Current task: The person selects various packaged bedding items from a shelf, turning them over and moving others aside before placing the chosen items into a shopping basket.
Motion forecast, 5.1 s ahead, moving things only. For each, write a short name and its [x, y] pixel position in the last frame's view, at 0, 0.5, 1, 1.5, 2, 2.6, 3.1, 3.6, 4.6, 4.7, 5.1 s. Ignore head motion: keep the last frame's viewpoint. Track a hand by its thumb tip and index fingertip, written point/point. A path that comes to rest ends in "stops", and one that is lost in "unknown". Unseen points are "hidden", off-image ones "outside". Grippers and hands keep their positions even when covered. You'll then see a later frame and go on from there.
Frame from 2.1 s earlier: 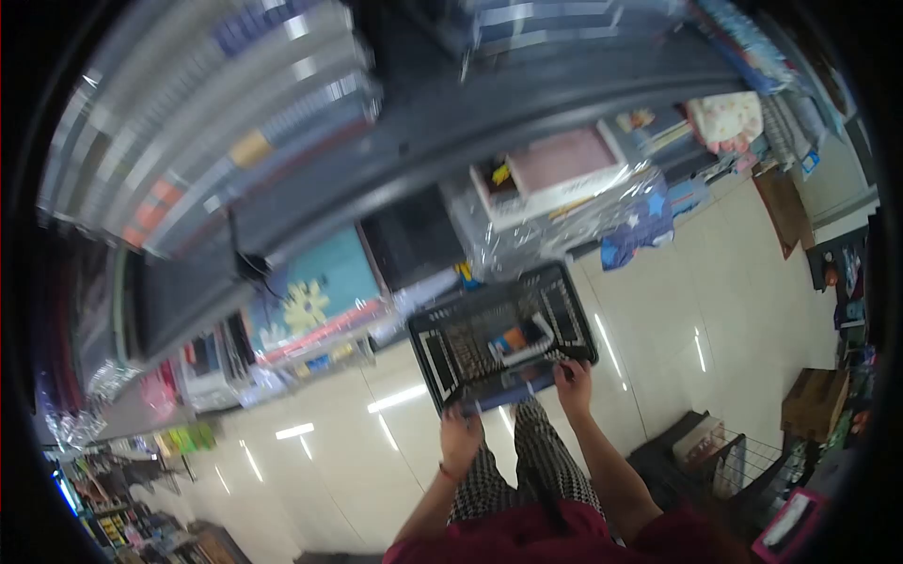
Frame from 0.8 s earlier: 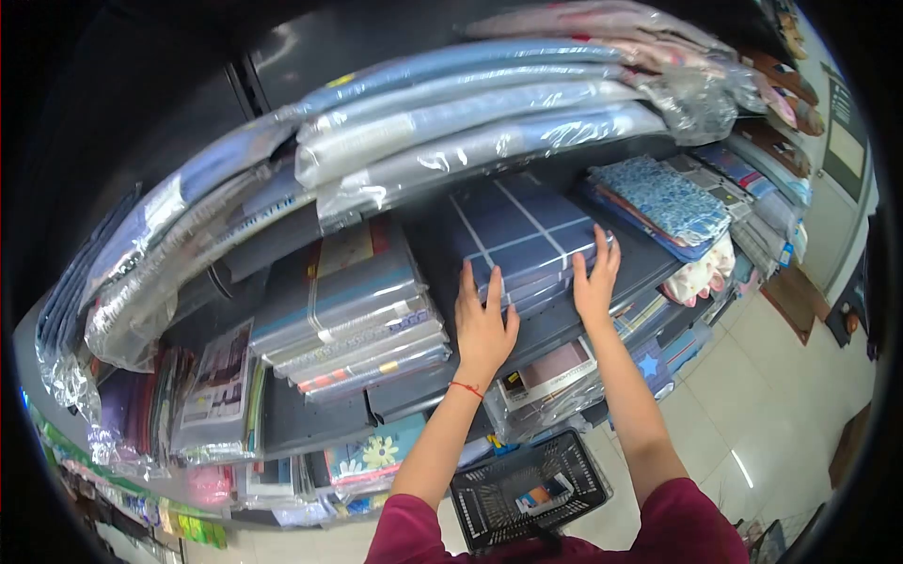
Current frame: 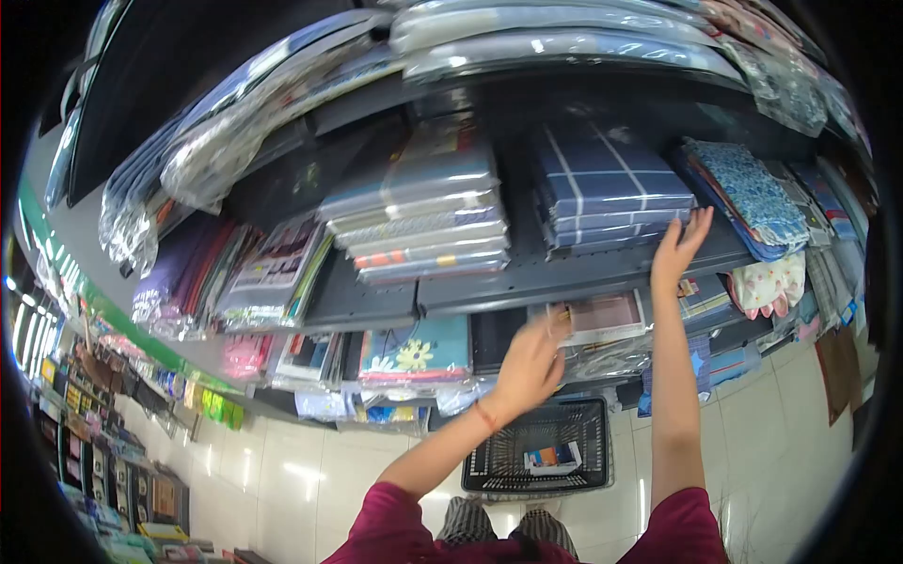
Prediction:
gray bedding package with blue stripe: [416, 166] [416, 166] [416, 166] [416, 166] [416, 166] [387, 198] [360, 462] [493, 488] [508, 477] [509, 476] [498, 478]

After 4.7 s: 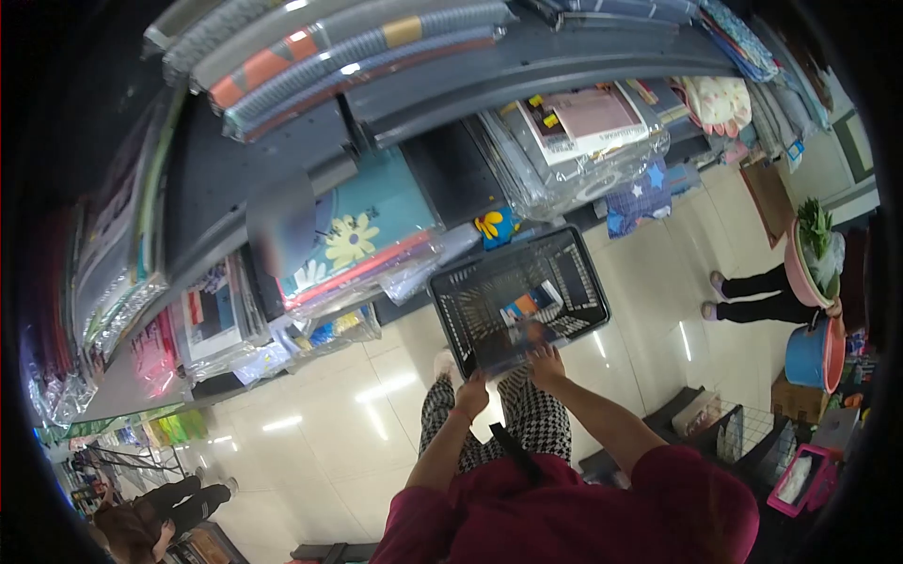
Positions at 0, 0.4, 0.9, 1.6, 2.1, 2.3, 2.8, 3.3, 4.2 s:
taupe bedding package with white stripes: outside outside outside [407, 70] [542, 336] [526, 345] [510, 345] [505, 362] [531, 355]
blue-gray patterned bedding package: [219, 28] [219, 28] [219, 28] [219, 28] [219, 28] [219, 28] [219, 28] [219, 28] outside
left hand: [480, 390]/[485, 373] [433, 389]/[432, 388] unknown
right hand: [531, 369]/[528, 351] [531, 366]/[524, 348] outside [595, 263]/[595, 153] [598, 397]/[601, 377] [549, 364]/[544, 348] [535, 349]/[524, 341] [536, 362]/[530, 356] [360, 13]/outside

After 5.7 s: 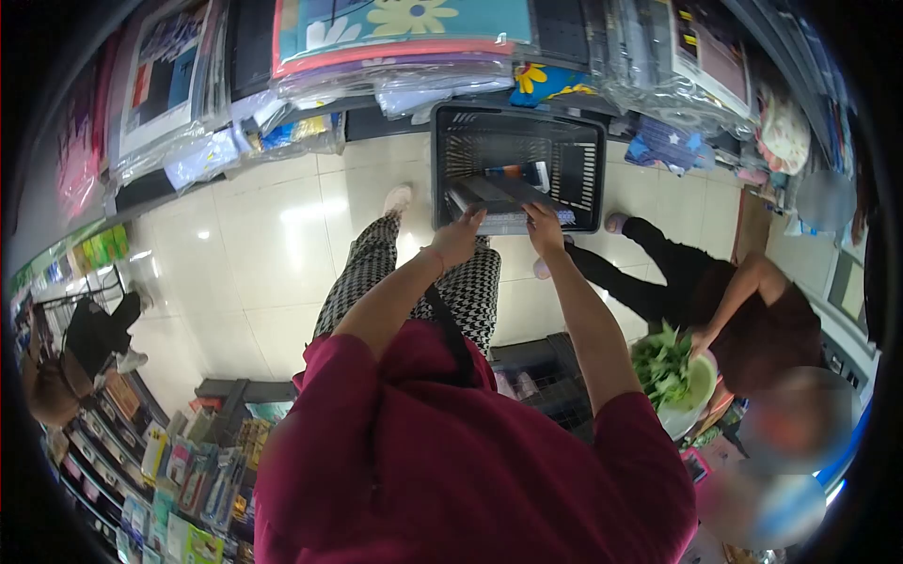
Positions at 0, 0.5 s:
left hand: [466, 242]/[481, 210] [437, 227]/[441, 194]

